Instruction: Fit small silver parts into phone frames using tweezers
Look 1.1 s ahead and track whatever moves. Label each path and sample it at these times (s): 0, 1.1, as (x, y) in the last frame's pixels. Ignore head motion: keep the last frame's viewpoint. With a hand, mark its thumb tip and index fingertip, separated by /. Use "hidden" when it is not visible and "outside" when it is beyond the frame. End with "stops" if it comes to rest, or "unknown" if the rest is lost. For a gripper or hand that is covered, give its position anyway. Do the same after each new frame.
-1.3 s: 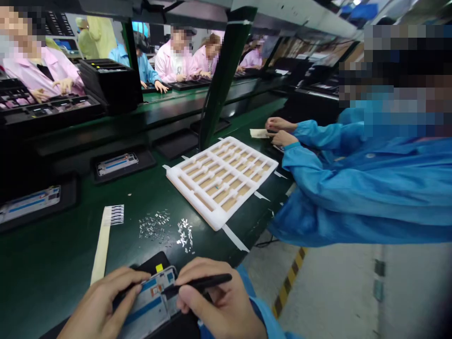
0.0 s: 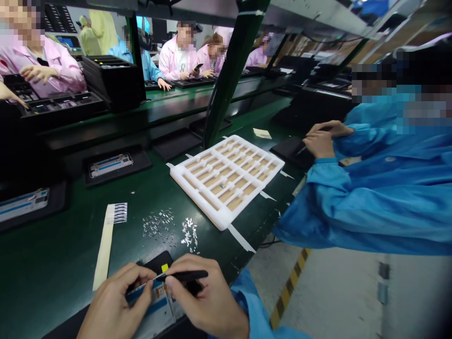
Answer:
black tweezers: (182, 276) (192, 274)
left hand: (155, 279)/(157, 285) (120, 224)/(120, 222)
right hand: (170, 279)/(163, 279) (180, 277)/(172, 272)

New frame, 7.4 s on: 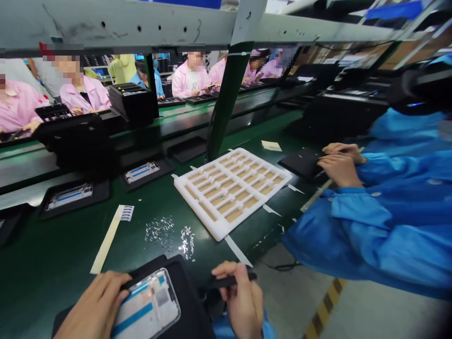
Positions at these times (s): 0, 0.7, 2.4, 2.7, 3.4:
black tweezers: (230, 281) (184, 304) (174, 284) (174, 281) (172, 271)
right hand: (241, 263)/(215, 275) (172, 302)/(162, 294) (161, 285)/(158, 285) (163, 281)/(159, 282) (155, 277)/(162, 276)

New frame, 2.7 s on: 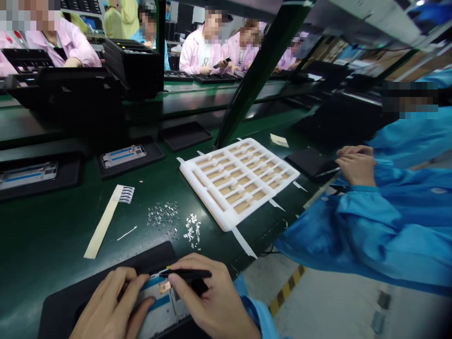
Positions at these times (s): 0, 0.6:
black tweezers: (186, 274) (183, 262)
left hand: (150, 300)/(148, 278) (145, 284)/(149, 281)

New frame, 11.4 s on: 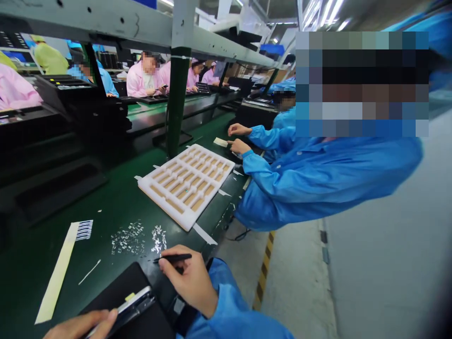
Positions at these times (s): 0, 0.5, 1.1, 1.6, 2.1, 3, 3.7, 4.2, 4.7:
black tweezers: (173, 258) (168, 259) (153, 292) (148, 295) (149, 294) (148, 317) (168, 276) (141, 326) (154, 296)
phone frame with blue strips: hidden hidden outside outside outside (114, 338) (108, 337) outside outside
thin white stick: (90, 272) (90, 272) (90, 272) (90, 272) (90, 272) (90, 272) (88, 277) (115, 308) (117, 307)
right hand: (158, 260)/(159, 257) (153, 258)/(156, 258) (136, 302)/(137, 304) (130, 307)/(132, 310) (134, 304)/(134, 309) (132, 320)/(121, 319) (151, 277)/(146, 279) (130, 307)/(116, 302) (135, 293)/(135, 306)

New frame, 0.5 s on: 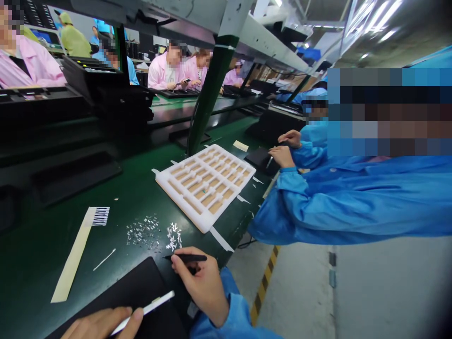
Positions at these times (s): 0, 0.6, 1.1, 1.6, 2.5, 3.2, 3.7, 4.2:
black tweezers: (186, 258) (177, 292) (167, 294) (168, 293) (169, 318) (193, 278) (165, 328) (174, 296)
phone frame with blue strips: hidden outside outside (135, 337) (136, 335) (131, 334) outside outside
thin white stick: (105, 259) (105, 259) (105, 259) (105, 259) (105, 259) (103, 262) (136, 303) (136, 301)
right hand: (171, 255)/(172, 255) (160, 301)/(159, 303) (149, 303)/(149, 306) (153, 300)/(151, 305) (151, 318)/(141, 315) (175, 277)/(169, 278) (153, 304)/(138, 297) (155, 289)/(154, 303)

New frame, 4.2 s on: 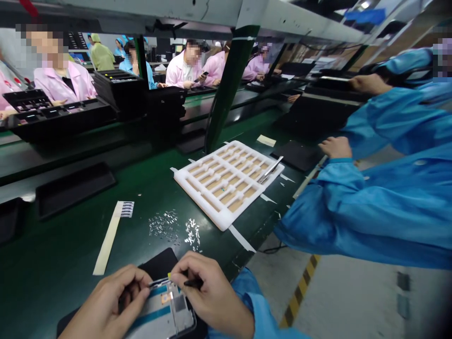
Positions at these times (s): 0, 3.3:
black tweezers: (192, 282) (221, 245)
right hand: (175, 274)/(174, 286) (210, 240)/(204, 240)

